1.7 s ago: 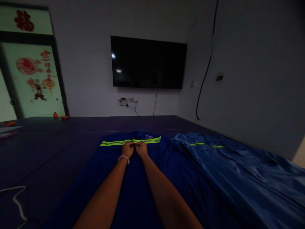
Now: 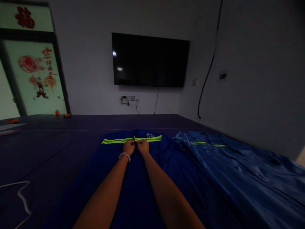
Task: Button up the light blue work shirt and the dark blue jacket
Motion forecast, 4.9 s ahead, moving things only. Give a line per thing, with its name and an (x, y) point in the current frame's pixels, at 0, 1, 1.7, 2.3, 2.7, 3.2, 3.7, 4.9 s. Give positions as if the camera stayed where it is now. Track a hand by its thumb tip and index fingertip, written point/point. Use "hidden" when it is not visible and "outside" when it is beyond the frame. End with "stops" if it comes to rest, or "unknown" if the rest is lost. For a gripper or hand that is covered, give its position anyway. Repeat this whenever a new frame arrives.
right hand: (139, 144)/(136, 143) (140, 146)/(138, 146) (139, 146)/(136, 144) (138, 146)/(135, 145) (138, 146)/(135, 144) (138, 146)/(135, 145) (138, 149)/(133, 147) (136, 150)/(134, 145)

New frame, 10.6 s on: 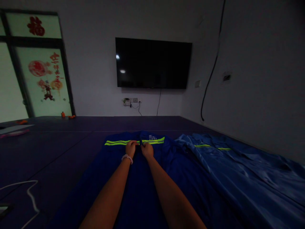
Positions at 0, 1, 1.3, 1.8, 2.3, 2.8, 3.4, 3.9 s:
dark blue jacket with neon stripes: (140, 172) (139, 179) (138, 181) (140, 178) (140, 180) stops
left hand: (135, 143)/(138, 142) (138, 156)/(138, 160) (137, 156)/(138, 160) (137, 156)/(138, 160) (136, 157)/(138, 159) (136, 157)/(138, 159) (136, 160)/(138, 161) (138, 156)/(138, 158)
right hand: (142, 145)/(142, 148) (142, 154)/(140, 153) (141, 160)/(139, 160) (141, 160)/(140, 161) (140, 160)/(139, 161) (140, 159)/(141, 160) (141, 159)/(140, 160) (145, 158)/(143, 159)

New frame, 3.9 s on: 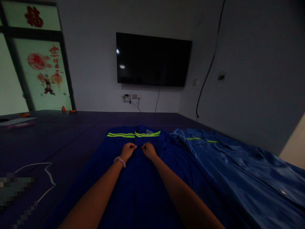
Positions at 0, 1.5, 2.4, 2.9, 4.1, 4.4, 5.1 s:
right hand: (142, 148)/(140, 149) (139, 149)/(139, 150) (140, 148)/(138, 149) (140, 148)/(138, 149) (140, 148)/(138, 149) (140, 148)/(138, 149) (141, 148)/(137, 143)

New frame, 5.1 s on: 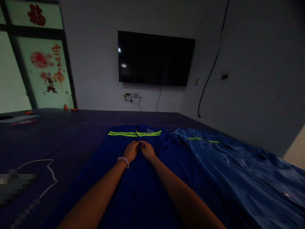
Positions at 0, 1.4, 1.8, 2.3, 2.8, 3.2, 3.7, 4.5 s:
left hand: (137, 148)/(140, 148) (137, 149)/(137, 150) (137, 149)/(137, 150) (137, 148)/(138, 150) (137, 148)/(137, 150) (137, 147)/(137, 149) (138, 149)/(137, 150) (145, 158)/(139, 163)

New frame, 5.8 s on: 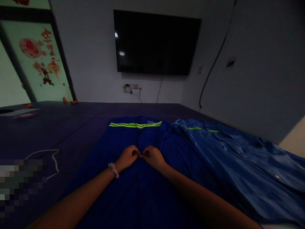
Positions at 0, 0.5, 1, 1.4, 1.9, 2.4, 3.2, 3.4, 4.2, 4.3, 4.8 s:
right hand: (141, 157)/(142, 156) (141, 156)/(143, 157) (142, 155)/(143, 157) (143, 154)/(143, 157) (144, 155)/(143, 157) (145, 155)/(142, 157) (144, 157)/(140, 150) (144, 157)/(140, 154) (144, 156)/(143, 155) stops

